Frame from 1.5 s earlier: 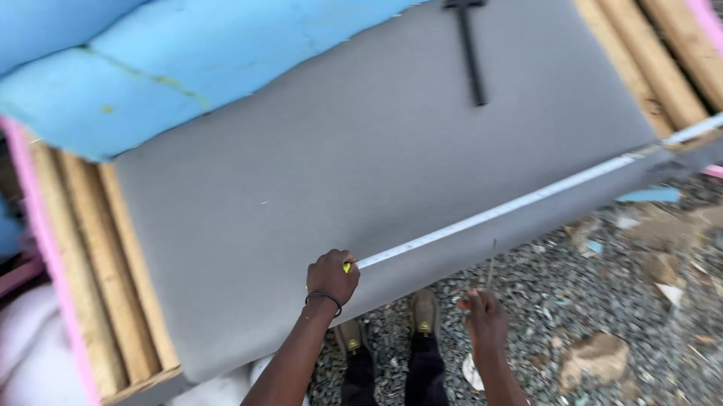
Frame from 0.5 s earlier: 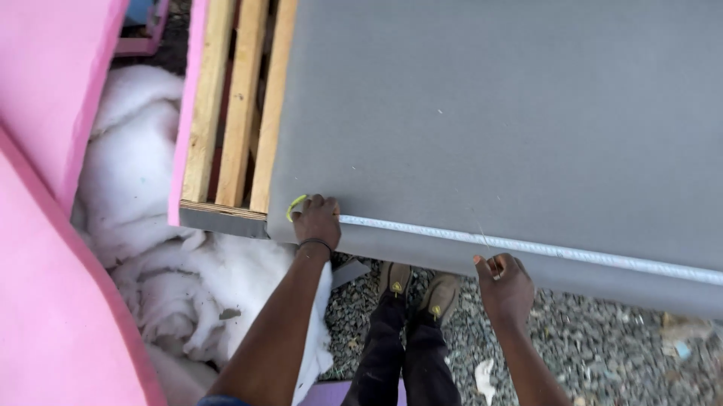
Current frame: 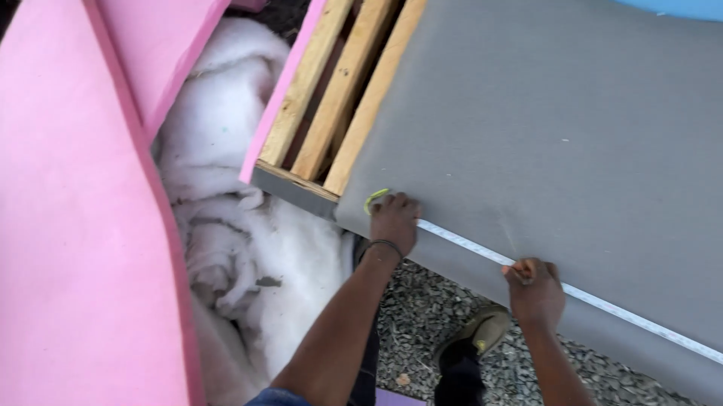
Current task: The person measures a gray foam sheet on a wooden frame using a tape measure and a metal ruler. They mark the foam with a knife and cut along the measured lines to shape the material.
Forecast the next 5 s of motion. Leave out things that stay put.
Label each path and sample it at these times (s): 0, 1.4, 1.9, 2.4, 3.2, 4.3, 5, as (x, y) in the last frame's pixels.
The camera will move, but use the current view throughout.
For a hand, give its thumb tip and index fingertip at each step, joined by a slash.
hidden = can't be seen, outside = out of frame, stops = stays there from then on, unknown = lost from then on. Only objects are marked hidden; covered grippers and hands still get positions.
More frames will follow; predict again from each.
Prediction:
yellow tape measure with white tape: (407, 215) (250, 160) (247, 165) stops
long thin metal knife blade: (517, 259) hidden hidden hidden (449, 247) stops
left hand: (414, 221)/(413, 215) (256, 161)/(258, 161) (251, 165)/(255, 165) (245, 173)/(254, 173) (236, 177)/(257, 174) stops

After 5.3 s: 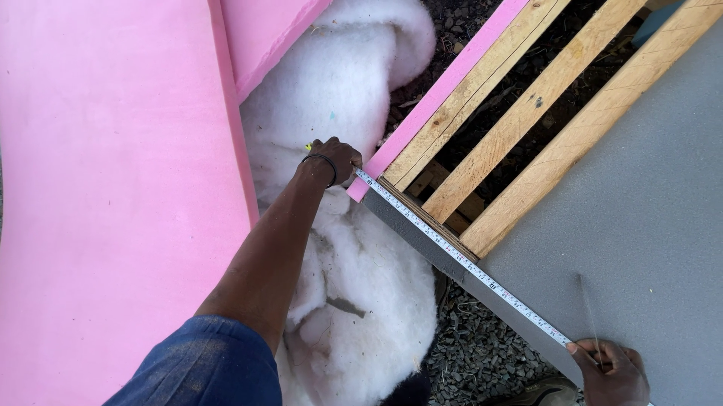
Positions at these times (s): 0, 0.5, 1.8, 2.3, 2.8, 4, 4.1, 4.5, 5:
yellow tape measure with white tape: (348, 165) (345, 165) (562, 326) (618, 348) (619, 348) (479, 259) (479, 253) (480, 259) (329, 154)
long thin metal knife blade: (594, 336) (586, 332) outside outside outside outside (702, 398) (626, 368) (631, 356)
left hand: (336, 168)/(357, 172) (342, 172)/(358, 170) (577, 330)/(572, 321) (622, 359)/(622, 355) (624, 359)/(623, 357) (481, 260)/(486, 264) (479, 258)/(487, 263) (478, 260)/(486, 267) (336, 160)/(341, 162)
right hand: (570, 347)/(579, 346) (565, 347)/(575, 346) outside outside outside outside outside (619, 385)/(632, 384) (616, 374)/(629, 384)

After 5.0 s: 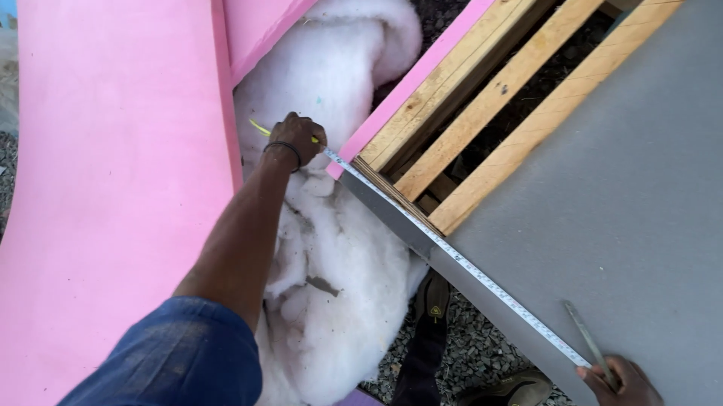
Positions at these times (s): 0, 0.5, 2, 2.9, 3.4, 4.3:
yellow tape measure with white tape: (314, 140) (329, 146) (329, 156) (519, 312) stops
long thin metal knife blade: (594, 348) hidden (580, 352) (626, 361) outside outside
left hand: (321, 146)/(326, 149) (334, 152)/(341, 152) (327, 162)/(339, 155) (525, 320)/(525, 318) (518, 312)/(520, 309) (525, 314)/(524, 312)

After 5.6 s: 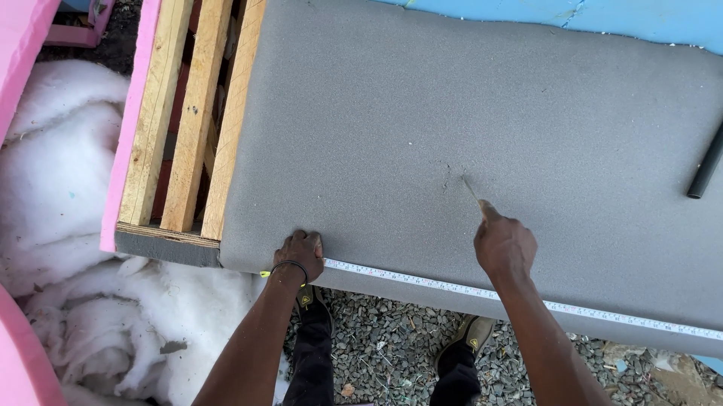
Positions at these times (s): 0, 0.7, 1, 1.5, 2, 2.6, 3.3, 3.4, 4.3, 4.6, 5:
long thin metal knife blade: (481, 204) (487, 217) (476, 231) (495, 253) (508, 222) (519, 213) (534, 222) (541, 228) (480, 288) (471, 251) (476, 219)
right hand: (488, 225)/(481, 208) (496, 241)/(482, 221) (487, 251)/(474, 232) (499, 274)/(494, 254) (518, 241)/(504, 221) (534, 232)/(519, 217) (548, 240)/(532, 225) (550, 248)/(537, 230) (481, 303)/(482, 278) (470, 279)/(476, 244) (470, 241)/(467, 226)

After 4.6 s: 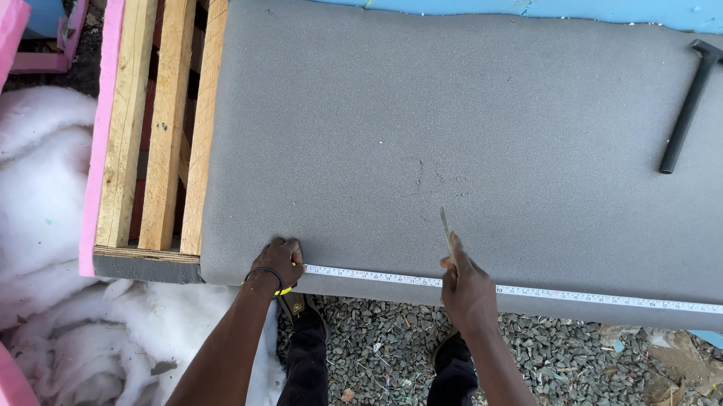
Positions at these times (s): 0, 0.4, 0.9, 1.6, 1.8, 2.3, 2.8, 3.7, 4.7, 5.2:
yellow tape measure with white tape: (295, 265) (293, 266) (293, 264) (284, 263) (296, 268) (388, 268) (463, 281) stops
long thin metal knife blade: (451, 242) (452, 209) (497, 288) (526, 270) (528, 269) (524, 265) (524, 270) (517, 308) (545, 268) (546, 269)
left hand: (300, 267)/(299, 264) (300, 265)/(298, 263) (302, 266)/(300, 262) (293, 264)/(289, 261) (293, 265)/(289, 260) (393, 273)/(386, 260) (468, 279)/(464, 281) (473, 282)/(468, 274) (475, 285)/(470, 285) (476, 284)/(470, 282)
right hand: (452, 271)/(455, 234) (448, 232)/(444, 218) (478, 292)/(483, 292) (514, 286)/(524, 285) (518, 285)/(526, 284) (515, 282)/(523, 282) (514, 284)/(525, 285) (522, 323)/(520, 324) (529, 288)/(546, 286) (530, 288)/(548, 285)

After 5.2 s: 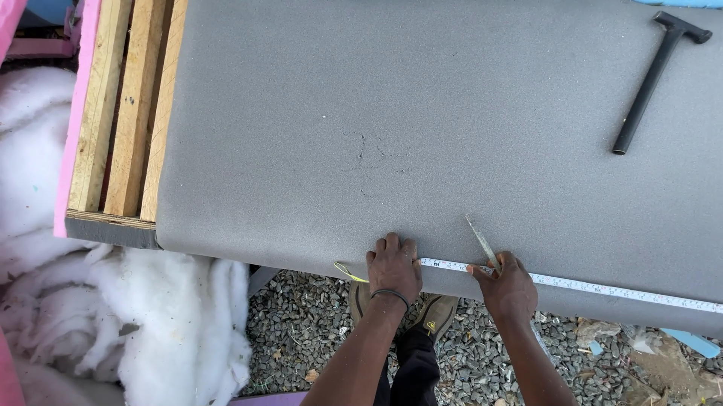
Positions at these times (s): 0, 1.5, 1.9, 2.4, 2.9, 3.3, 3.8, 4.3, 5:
long thin metal knife blade: (488, 250) (491, 255) (458, 297) (456, 294) (454, 290) (455, 290) (454, 291) (448, 292) (454, 248)
left hand: (418, 263)/(411, 260) (418, 263)/(410, 260) (418, 263)/(412, 253) (418, 262)/(412, 253) (418, 263)/(413, 254) (421, 267)/(418, 258) (429, 266)/(426, 259) stops
right hand: (469, 268)/(490, 267) (473, 270)/(491, 269) (456, 321)/(469, 290) (456, 326)/(463, 289) (455, 322)/(463, 286) (457, 323)/(461, 288) (455, 321)/(459, 286) (450, 321)/(454, 288) (437, 266)/(454, 268)

